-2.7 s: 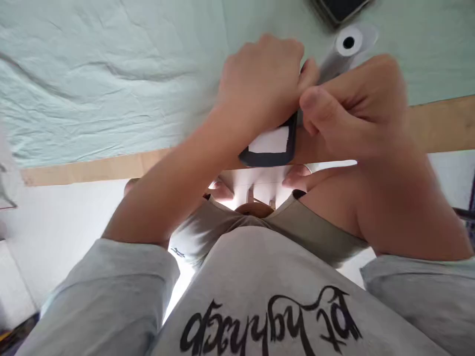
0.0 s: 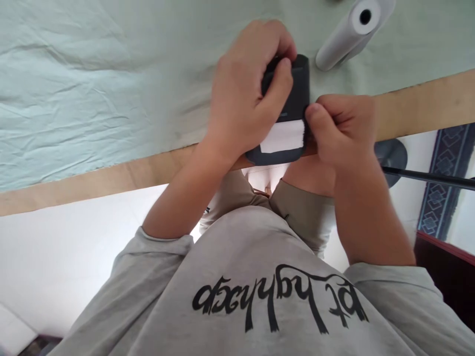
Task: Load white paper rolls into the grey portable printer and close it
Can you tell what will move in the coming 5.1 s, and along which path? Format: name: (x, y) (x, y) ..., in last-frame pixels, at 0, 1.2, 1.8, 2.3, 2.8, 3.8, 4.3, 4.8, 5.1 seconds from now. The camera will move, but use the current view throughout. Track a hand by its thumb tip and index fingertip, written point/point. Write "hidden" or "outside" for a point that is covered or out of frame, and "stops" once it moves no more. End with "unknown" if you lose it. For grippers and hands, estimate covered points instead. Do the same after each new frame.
grey portable printer: (286, 109) (277, 111) (276, 110) (275, 111) (277, 111) (270, 106) (278, 98) stops
white paper roll with wide core: hidden hidden hidden hidden hidden (276, 116) hidden (445, 33) (429, 33)
left hand: (284, 65)/(295, 77) (267, 106)/(266, 65) (280, 170)/(246, 97) (279, 166)/(247, 100) (276, 149)/(244, 93) (264, 155)/(248, 96) (260, 162)/(243, 88) (274, 160)/(248, 90) (276, 160)/(247, 91)
right hand: (305, 106)/(332, 137) (305, 106)/(327, 139) (307, 95)/(300, 112) (308, 98)/(298, 111) (311, 104)/(313, 102) (291, 103)/(266, 76) (415, 74)/outside unknown

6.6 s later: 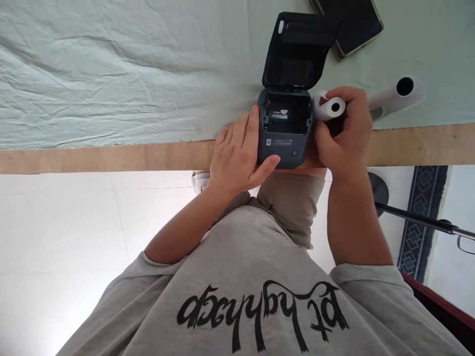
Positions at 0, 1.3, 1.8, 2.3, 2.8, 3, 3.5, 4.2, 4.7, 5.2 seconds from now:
grey portable printer: (286, 109) (287, 108) (288, 109) (288, 110) (288, 110) (287, 109) (282, 122) (287, 109) (289, 124) (286, 134)
white paper roll with narrow core: (330, 109) (325, 111) (326, 114) (333, 110) (330, 110) (329, 108) (294, 103) (288, 129) (287, 142) hidden
left hand: (283, 160)/(259, 108) (283, 161)/(261, 107) (283, 160)/(261, 108) (282, 160)/(261, 108) (283, 159)/(259, 108) (284, 156)/(261, 109) (284, 156)/(260, 109) (247, 18)/(279, 28) (295, 15)/(307, 60) (318, 80)/(307, 91)
right hand: (314, 126)/(325, 97) (307, 130)/(326, 93) (307, 133)/(317, 103) (320, 127)/(344, 93) (321, 124)/(338, 107) (317, 124)/(338, 110) (293, 118)/(291, 110) (289, 145)/(283, 146) (285, 152)/(279, 153) (321, 134)/(304, 154)

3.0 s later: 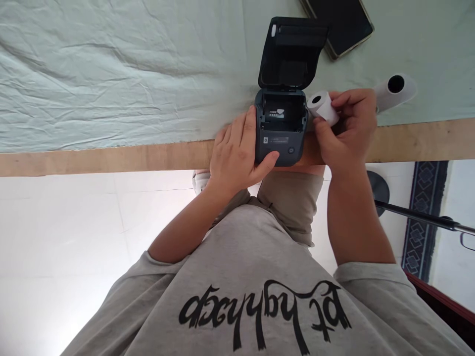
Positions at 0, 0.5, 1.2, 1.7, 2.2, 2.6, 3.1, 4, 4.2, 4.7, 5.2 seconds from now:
grey portable printer: (282, 109) (278, 121) (281, 108) (284, 123) (282, 133) (285, 139) (284, 141) (283, 141) (283, 140) (283, 126) (281, 126)
white paper roll with narrow core: (323, 107) (288, 103) (284, 127) (283, 140) hidden hidden hidden hidden hidden hidden hidden
left hand: (280, 153)/(258, 110) (280, 154)/(257, 110) (241, 25)/(272, 33) (285, 21)/(299, 62) (311, 80)/(302, 92) (317, 85)/(302, 87) (315, 86)/(309, 93) (335, 73)/(310, 94) (334, 75)/(307, 97) (268, 20)/(283, 72) (274, 158)/(263, 114)
right hand: (312, 122)/(331, 108) (289, 117)/(285, 109) (285, 143)/(279, 144) (281, 150)/(276, 151) (315, 132)/(300, 152) (315, 127)/(301, 149) (316, 133)/(301, 149) (324, 129)/(307, 151) (322, 126)/(306, 147) (315, 130)/(308, 127) (340, 115)/(312, 131)

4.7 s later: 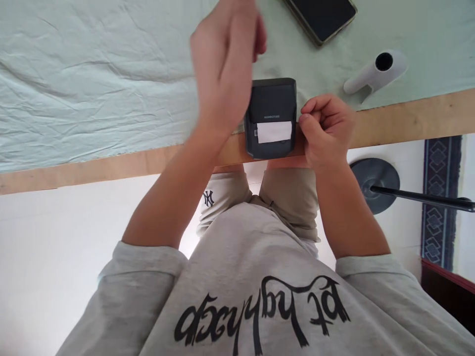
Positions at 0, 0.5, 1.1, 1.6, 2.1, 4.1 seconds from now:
grey portable printer: (271, 118) (269, 117) (269, 118) (269, 118) (270, 118) (268, 104)
left hand: (239, 15)/(259, 63) (265, 150)/(251, 108) (274, 160)/(247, 111) (273, 161)/(249, 107) (265, 144)/(245, 106) (256, 140)/(250, 117)
right hand: (301, 117)/(296, 116) (323, 98)/(300, 119) (321, 96)/(305, 113) (291, 109)/(289, 85) (299, 104)/(304, 84) (308, 101)/(323, 91)

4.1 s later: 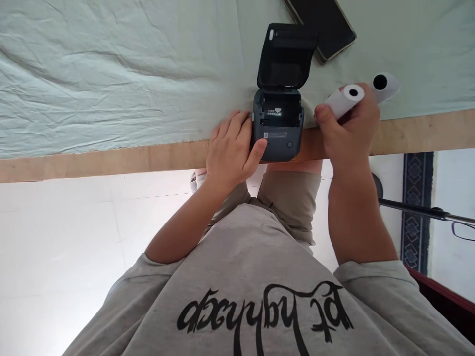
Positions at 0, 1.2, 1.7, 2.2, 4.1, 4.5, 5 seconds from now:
white paper roll with narrow core: (342, 102) (321, 94) stops
white paper roll with wide core: (381, 86) (368, 92) (360, 94) (352, 96) (280, 100) (272, 110) (279, 119)
right hand: (314, 110)/(328, 101) (352, 107)/(391, 68) (345, 113)/(376, 72) (341, 114)/(352, 86) (279, 111)/(277, 109) (280, 114)/(278, 116) (279, 138)/(273, 141)

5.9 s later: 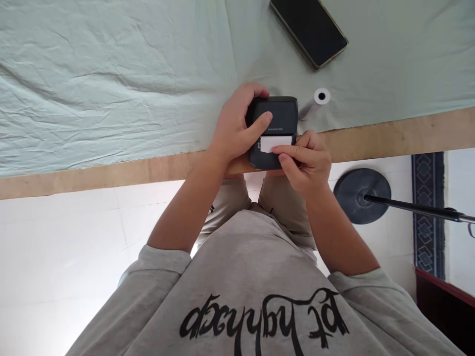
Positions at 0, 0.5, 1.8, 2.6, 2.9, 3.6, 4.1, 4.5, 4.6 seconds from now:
left hand: (273, 109)/(270, 99) (270, 113)/(272, 100) (262, 128)/(255, 104) (275, 174)/(253, 123) (250, 151)/(233, 112) (218, 127)/(212, 126) (211, 126)/(216, 134) (275, 171)/(253, 122) (277, 175)/(253, 122)
right hand: (281, 153)/(270, 151) (305, 120)/(308, 145) (293, 108)/(300, 141) (298, 111)/(304, 143) (297, 112)/(305, 143) (296, 117)/(306, 145) stops

